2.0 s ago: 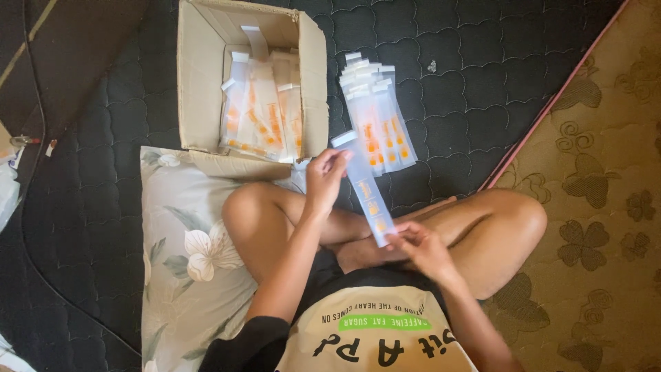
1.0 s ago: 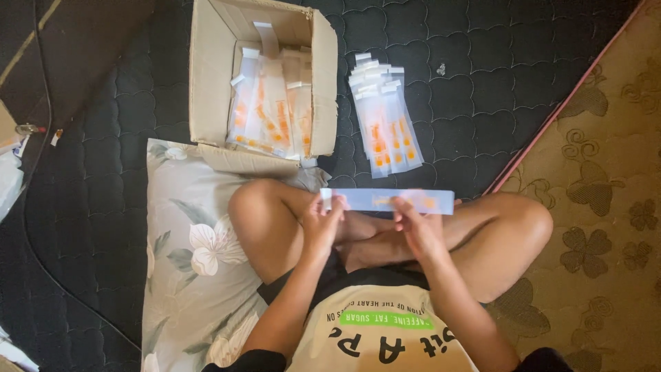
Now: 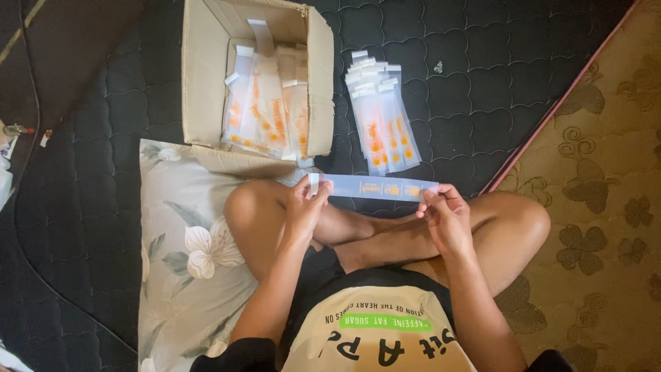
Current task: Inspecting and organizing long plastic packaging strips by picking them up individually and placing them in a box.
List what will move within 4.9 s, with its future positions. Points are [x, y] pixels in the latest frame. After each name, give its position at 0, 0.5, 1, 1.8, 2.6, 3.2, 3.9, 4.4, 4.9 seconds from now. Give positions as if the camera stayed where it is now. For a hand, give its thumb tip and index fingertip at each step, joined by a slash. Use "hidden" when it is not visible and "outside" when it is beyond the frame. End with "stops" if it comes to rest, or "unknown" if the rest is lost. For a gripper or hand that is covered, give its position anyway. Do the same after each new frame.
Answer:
translucent plastic strip with orange print: [373, 188] [382, 195] [385, 217] [376, 206] [378, 202] [382, 211] [385, 213] [373, 187] [372, 181]
left hand: [332, 184]/[330, 183] [337, 206]/[336, 202] [390, 197]/[390, 196] [363, 160]/[364, 157] [369, 156]/[371, 153] [363, 182]/[364, 183] [381, 195]/[380, 188] [365, 146]/[364, 145] [365, 143]/[364, 141]
right hand: [429, 193]/[432, 188] [433, 189]/[437, 184] [402, 195]/[408, 181] [375, 237]/[375, 229] [380, 233]/[375, 232] [397, 233]/[393, 230] [397, 207]/[385, 209] [383, 225]/[374, 227] [383, 233]/[376, 236]

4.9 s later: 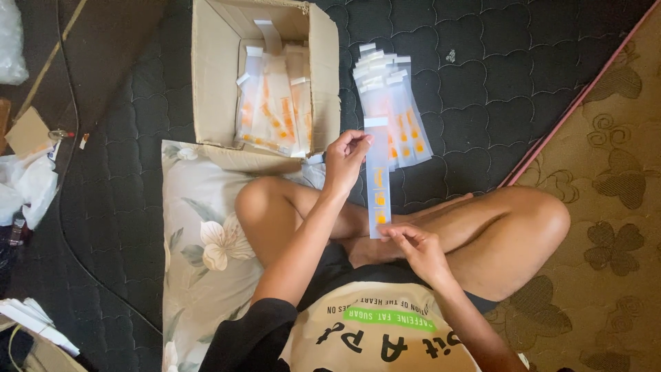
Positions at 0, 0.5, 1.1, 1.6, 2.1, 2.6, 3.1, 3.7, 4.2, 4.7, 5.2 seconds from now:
translucent plastic strip with orange print: [378, 178] [385, 152] [388, 129] [390, 127] [393, 120] stops
translucent plastic strip with orange print: [265, 111] [265, 111] [265, 111] [265, 111] [265, 111] [276, 116] [265, 104] [395, 192] [429, 206] [392, 183] [375, 176]
left hand: [370, 139]/[370, 137] [378, 116]/[376, 116] [383, 98]/[382, 99] [388, 106]/[388, 99] [245, 91]/[247, 90] [285, 124]/[283, 121] [270, 119]/[270, 107] [346, 195]/[343, 194] [384, 200]/[382, 204] [340, 179]/[340, 174] [325, 171]/[325, 172]
right hand: [389, 231]/[381, 233] [393, 199]/[390, 199] [391, 169]/[395, 163] [396, 167]/[396, 161] [270, 135]/[265, 129] [289, 125]/[291, 114] [273, 114]/[275, 112] [430, 189]/[433, 179] [392, 201]/[400, 201] [431, 184]/[436, 182] [432, 178]/[433, 175]

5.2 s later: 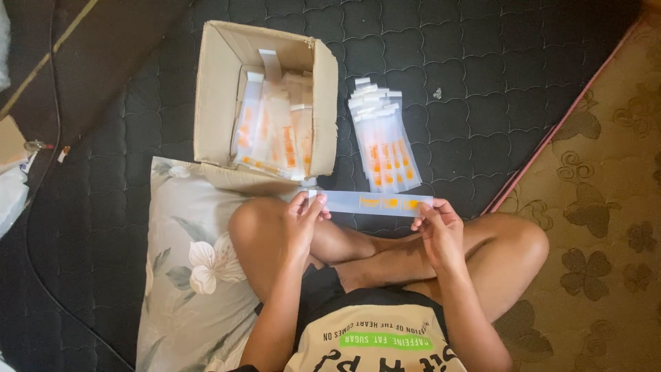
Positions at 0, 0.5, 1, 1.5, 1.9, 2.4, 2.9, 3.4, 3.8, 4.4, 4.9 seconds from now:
translucent plastic strip with orange print: [371, 203] [368, 203] [371, 202] [403, 226] [382, 229] [376, 227] [371, 217] [372, 218] [372, 219] [410, 209] [409, 216]
left hand: [323, 196]/[323, 197] [321, 196]/[321, 197] [325, 197]/[324, 198] [367, 254]/[375, 243] [382, 210]/[383, 205] [369, 174]/[369, 172] [365, 168]/[364, 164] [366, 168]/[366, 165] [365, 169]/[366, 166] [348, 206]/[348, 204] [354, 218]/[350, 215]
right hand: [424, 206]/[425, 203] [422, 205]/[423, 204] [424, 206]/[425, 203] [420, 191]/[421, 187] [382, 211]/[384, 199] [373, 232]/[375, 220] [372, 260]/[376, 242] [371, 261]/[375, 243] [371, 263]/[376, 245] [439, 220]/[448, 223] [393, 214]/[397, 216]

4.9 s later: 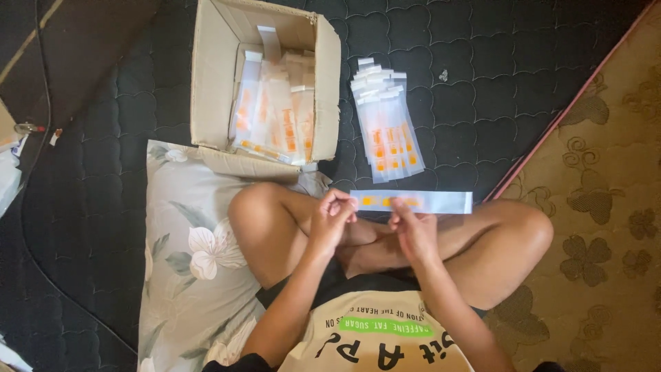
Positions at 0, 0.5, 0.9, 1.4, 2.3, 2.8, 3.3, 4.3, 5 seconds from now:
translucent plastic strip with orange print: [411, 202] [399, 200] [400, 199] [400, 199] [389, 218] [379, 198] [377, 187] [378, 186] [390, 215]
left hand: [355, 203]/[351, 200] [339, 193]/[339, 193] [340, 194]/[338, 191] [339, 195]/[337, 192] [385, 217]/[385, 199] [375, 165]/[374, 164] [372, 154]/[373, 152] [370, 153]/[371, 152] [372, 190]/[381, 175]
right hand: [394, 199]/[399, 201] [420, 203]/[423, 202] [425, 203]/[427, 202] [425, 202]/[426, 202] [393, 201]/[400, 187] [381, 221]/[389, 201] [377, 242]/[383, 221] [376, 240]/[379, 232] [423, 201]/[396, 195]

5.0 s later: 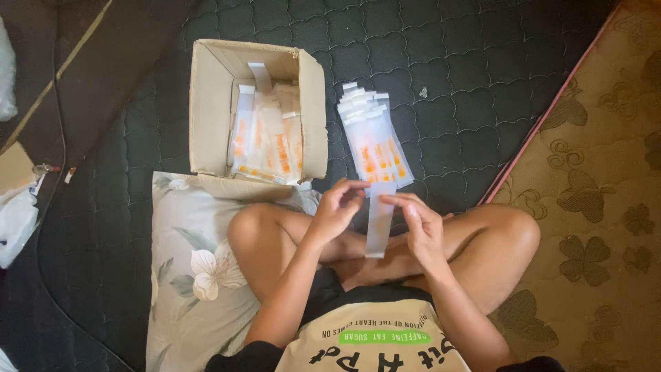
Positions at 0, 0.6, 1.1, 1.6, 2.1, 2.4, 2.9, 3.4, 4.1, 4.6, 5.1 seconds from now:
translucent plastic strip with orange print: [379, 220] [366, 210] [368, 213] [367, 213] [394, 198] [406, 212] [388, 206] [388, 206] [386, 204] [391, 217] [380, 234]
left hand: [362, 198]/[369, 183] [363, 166]/[365, 167] [364, 158]/[366, 159] [364, 158]/[366, 158] [330, 190]/[332, 189] [348, 216]/[348, 213] [325, 206]/[326, 204] [325, 205]/[325, 201] [324, 204]/[323, 201] [356, 251]/[362, 231] [373, 206]/[373, 209]
right hand: [406, 204]/[382, 200] [376, 218]/[366, 217] [378, 252]/[368, 253] [376, 253]/[366, 254] [435, 207]/[462, 196] [374, 221]/[382, 213] [403, 205]/[408, 202] [418, 205]/[421, 203] [416, 204]/[420, 201] [412, 199]/[417, 190] [377, 219]/[387, 195]

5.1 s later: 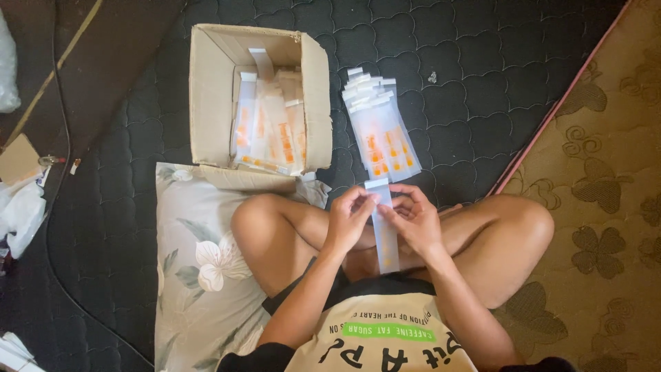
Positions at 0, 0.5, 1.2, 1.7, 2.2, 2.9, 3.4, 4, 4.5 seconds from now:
translucent plastic strip with orange print: [384, 226] [373, 200] [372, 197] [372, 197] [375, 188] [390, 204] [366, 193] [368, 192] [384, 202]
left hand: [377, 197]/[377, 201] [364, 159]/[365, 161] [368, 156]/[367, 156] [370, 156]/[369, 156] [337, 166]/[338, 167] [349, 206]/[347, 201] [325, 195]/[323, 193] [326, 194]/[326, 193] [344, 215]/[342, 212]
right hand: [381, 211]/[392, 187] [373, 236]/[381, 212] [372, 245]/[379, 225] [372, 245]/[378, 223] [420, 214]/[420, 209] [378, 206]/[381, 207] [415, 194]/[418, 192] [425, 193]/[423, 191] [438, 186]/[437, 184]

